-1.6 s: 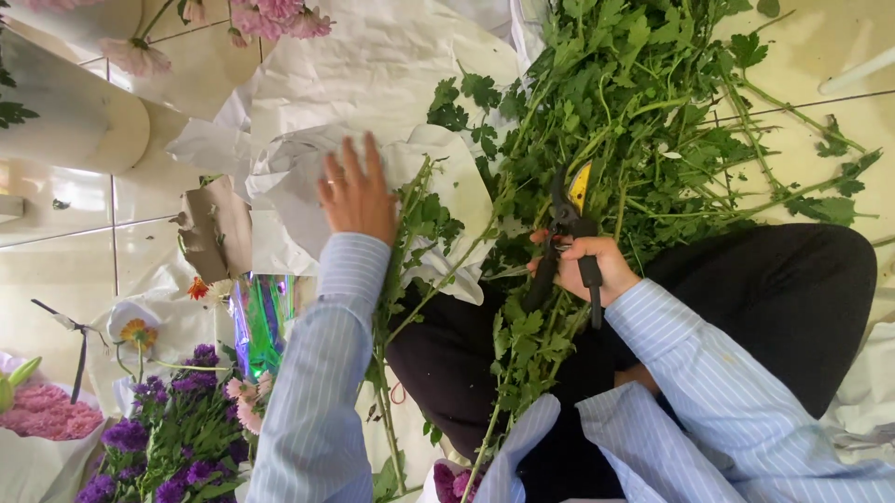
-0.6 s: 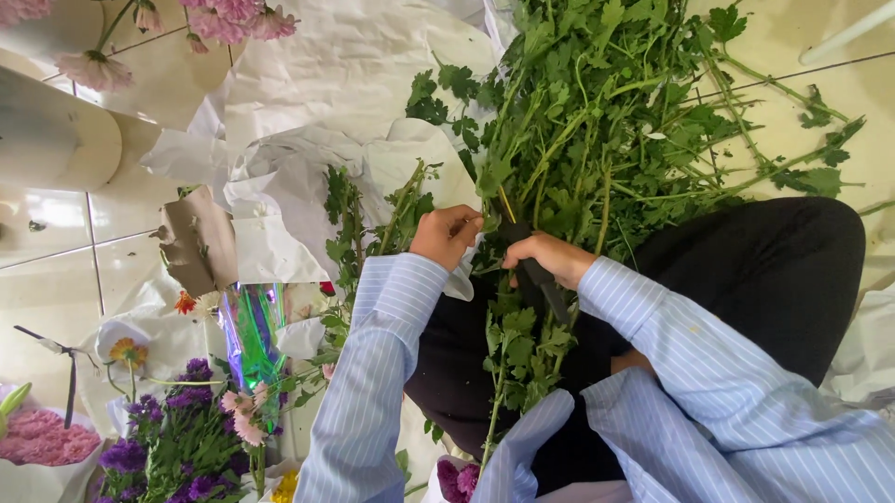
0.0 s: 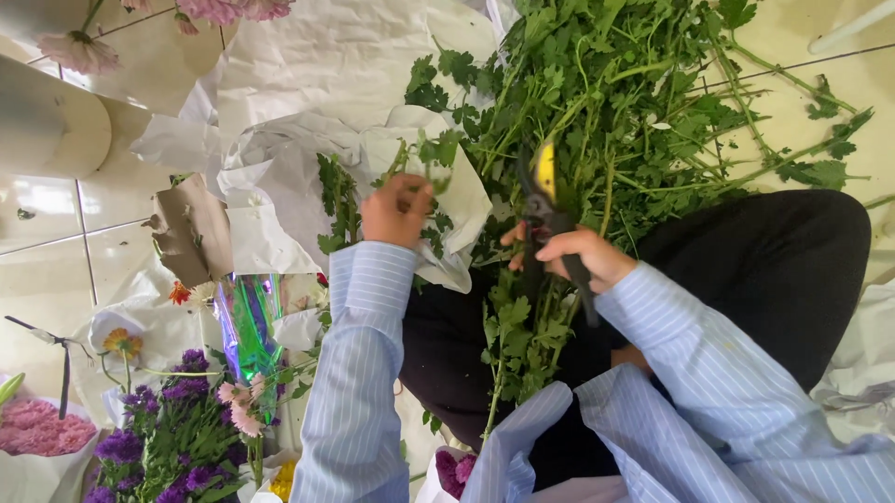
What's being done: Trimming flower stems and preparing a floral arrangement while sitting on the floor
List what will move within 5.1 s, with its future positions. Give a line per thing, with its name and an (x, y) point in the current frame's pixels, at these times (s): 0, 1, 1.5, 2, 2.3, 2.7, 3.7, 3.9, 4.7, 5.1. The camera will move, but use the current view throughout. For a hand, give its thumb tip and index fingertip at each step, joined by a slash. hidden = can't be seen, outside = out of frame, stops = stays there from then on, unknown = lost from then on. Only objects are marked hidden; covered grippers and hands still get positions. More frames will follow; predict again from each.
black and yellow pruning shears: (545, 217) (551, 193) (618, 218) (541, 216) (559, 226) (568, 244) (546, 248) (544, 249) (581, 245) (741, 206)
single leafy flower stem: (498, 366) (506, 326) (502, 303) (507, 300) (514, 304) (515, 309) (517, 307) (517, 311) (522, 318) (511, 307)
left hand: (433, 193)/(430, 189) (523, 216)/(518, 204) (514, 208)/(504, 199) (521, 213)/(506, 199) (519, 220)/(509, 203) (511, 211)/(503, 209) (524, 219)/(506, 211) (523, 220)/(509, 214) (492, 219)/(484, 205) (500, 199)/(502, 178)
right hand: (521, 249)/(529, 239) (557, 223)/(520, 216) (614, 250)/(575, 229) (516, 247)/(507, 216) (547, 264)/(528, 234) (568, 272)/(584, 264) (525, 276)/(537, 259) (537, 277)/(545, 260) (573, 279)/(567, 258) (741, 250)/(693, 201)

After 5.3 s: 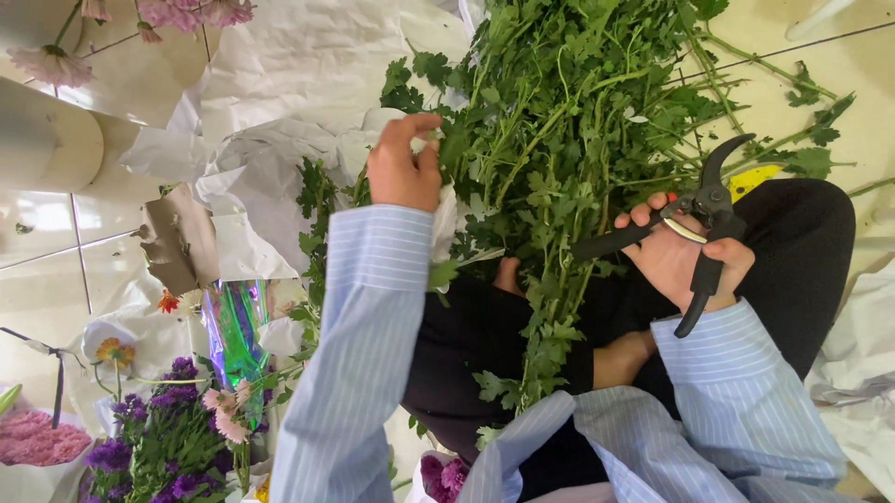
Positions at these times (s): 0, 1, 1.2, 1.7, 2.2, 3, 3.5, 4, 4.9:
black and yellow pruning shears: (708, 212) (748, 231) (739, 231) (581, 282) (578, 268) (590, 271) (592, 271) (597, 271) (588, 263)
bunch of leafy flower stems: (552, 314) (559, 290) (545, 260) (524, 255) (509, 265) (518, 264) stops
left hand: (424, 147)/(435, 125) (592, 264)/(551, 241) (564, 248)/(562, 249) (530, 229)/(535, 242) (510, 251)/(505, 247) (518, 253)/(508, 241) (524, 255)/(514, 243) (524, 258)/(514, 243) (531, 258)/(519, 240)
right hand: (708, 249)/(661, 205) (748, 264)/(699, 219) (734, 265)/(683, 225) (559, 308)/(557, 285) (566, 306)/(566, 288) (569, 303)/(581, 301) (573, 298)/(594, 312) (578, 298)/(605, 314) (574, 289)/(581, 290)

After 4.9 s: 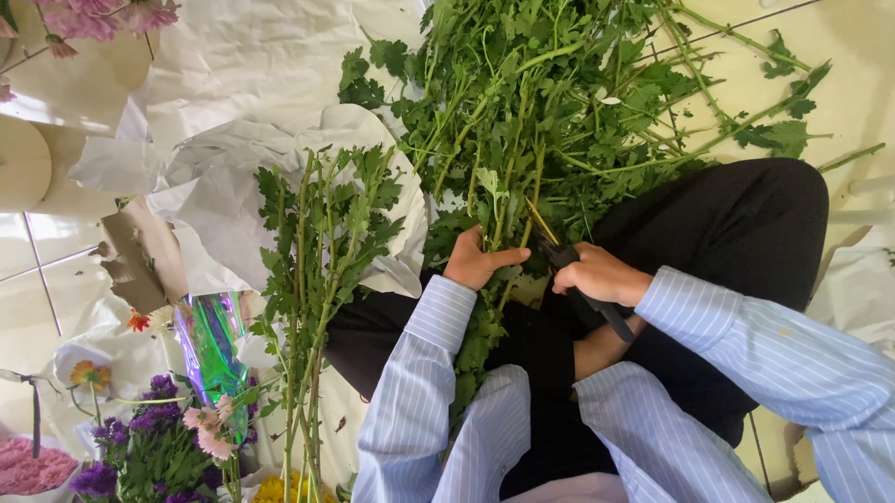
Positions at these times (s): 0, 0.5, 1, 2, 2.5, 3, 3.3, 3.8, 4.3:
black and yellow pruning shears: (562, 257) (573, 274) (580, 262) (565, 273) (548, 245) (550, 244) (551, 242) (560, 246) (557, 268)
bunch of leafy flower stems: (495, 268) (492, 270) (488, 272) (483, 274) (485, 272) (491, 273) (490, 277) (488, 277) (493, 286)
left hand: (506, 254)/(494, 235) (494, 243)/(491, 235) (471, 231)/(474, 230) (485, 234)/(485, 230) (489, 252)/(479, 244) (489, 250)/(479, 244) (485, 248)/(477, 242) (487, 251)/(479, 241) (493, 255)/(486, 224)
right hand: (549, 285)/(557, 285) (540, 304)/(553, 298) (566, 293)/(571, 287) (549, 304)/(549, 306) (546, 277)/(539, 254) (551, 277)/(549, 268) (549, 276)/(544, 257) (549, 277)/(556, 271) (546, 304)/(553, 300)

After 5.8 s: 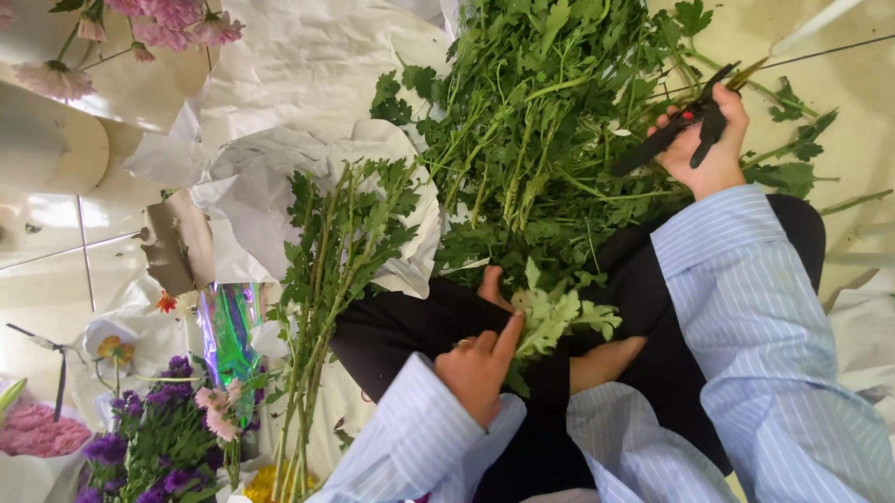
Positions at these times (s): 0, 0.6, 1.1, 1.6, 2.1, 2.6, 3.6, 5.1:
black and yellow pruning shears: (701, 112) (704, 129) (739, 99) (699, 111) (686, 108) (682, 110) (694, 119) (694, 119)
white chrysanthemum stem: hidden hidden hidden hidden hidden hidden (589, 126) (708, 117)
bunch of leafy flower stems: (543, 324) (358, 229) (308, 213) (302, 276) stops
left hand: (490, 359)/(516, 307) (371, 271)/(323, 195) (314, 265)/(272, 194) (445, 200)/(411, 150) (377, 212)/(396, 197) (403, 235)/(406, 214) (573, 202)/(552, 187) (603, 277)/(605, 247)
right hand: (715, 90)/(683, 107) (721, 100)/(689, 119) (773, 83)/(725, 99) (669, 109)/(723, 136) (669, 119)/(703, 113) (665, 117)/(686, 117) (667, 38)/(634, 55) (869, 242)/(810, 249)

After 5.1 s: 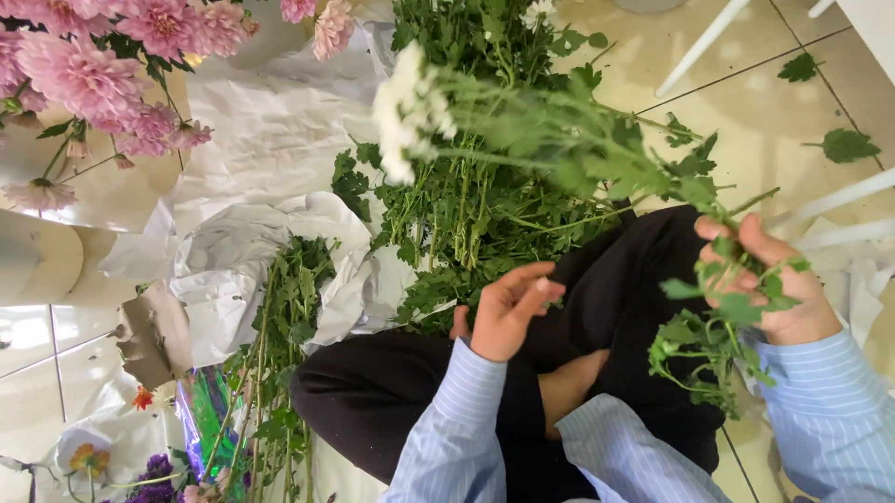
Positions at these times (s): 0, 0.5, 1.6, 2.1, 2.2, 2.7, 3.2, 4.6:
white chrysanthemum stem: (601, 147) (472, 244) (408, 298) (378, 312) (371, 311) (370, 306) (376, 298) (357, 290)
left hand: (548, 288)/(547, 263) (389, 228)/(417, 211) (408, 313)/(385, 270) (351, 319)/(350, 277) (334, 316)/(339, 275) (325, 299)/(326, 257) (335, 300)/(331, 261) (273, 309)/(273, 290)
right hand: (742, 223)/(704, 236) (579, 286)/(571, 238) (551, 226)/(565, 215) (526, 271)/(531, 247) (529, 286)/(531, 254) (492, 295)/(505, 268) (488, 259)/(514, 259) (550, 222)/(562, 239)

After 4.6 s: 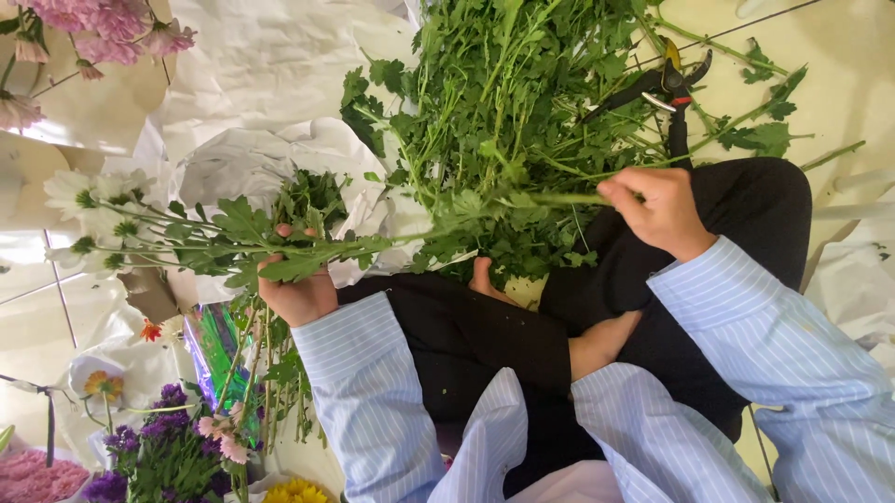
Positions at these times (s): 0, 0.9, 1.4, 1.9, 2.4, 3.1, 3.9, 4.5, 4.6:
white chrysanthemum stem: (371, 243) (390, 265) (393, 265) (399, 258) (405, 243) (427, 256) (432, 257) stops
left hand: (277, 258)/(277, 237) (308, 263)/(291, 235) (345, 267)/(348, 243) (373, 259)/(355, 224) (384, 253)/(364, 220) (410, 256)/(396, 218) (424, 263)/(412, 229) (430, 263)/(420, 229) (431, 263)/(421, 228)
right hand: (599, 174)/(610, 196) (702, 77)/(666, 82) (515, 242)/(547, 193) (544, 197)/(565, 198) (592, 144)/(606, 157) (656, 89)/(637, 115) (560, 200)/(570, 197) (548, 195)/(577, 172) (543, 231)/(554, 194)

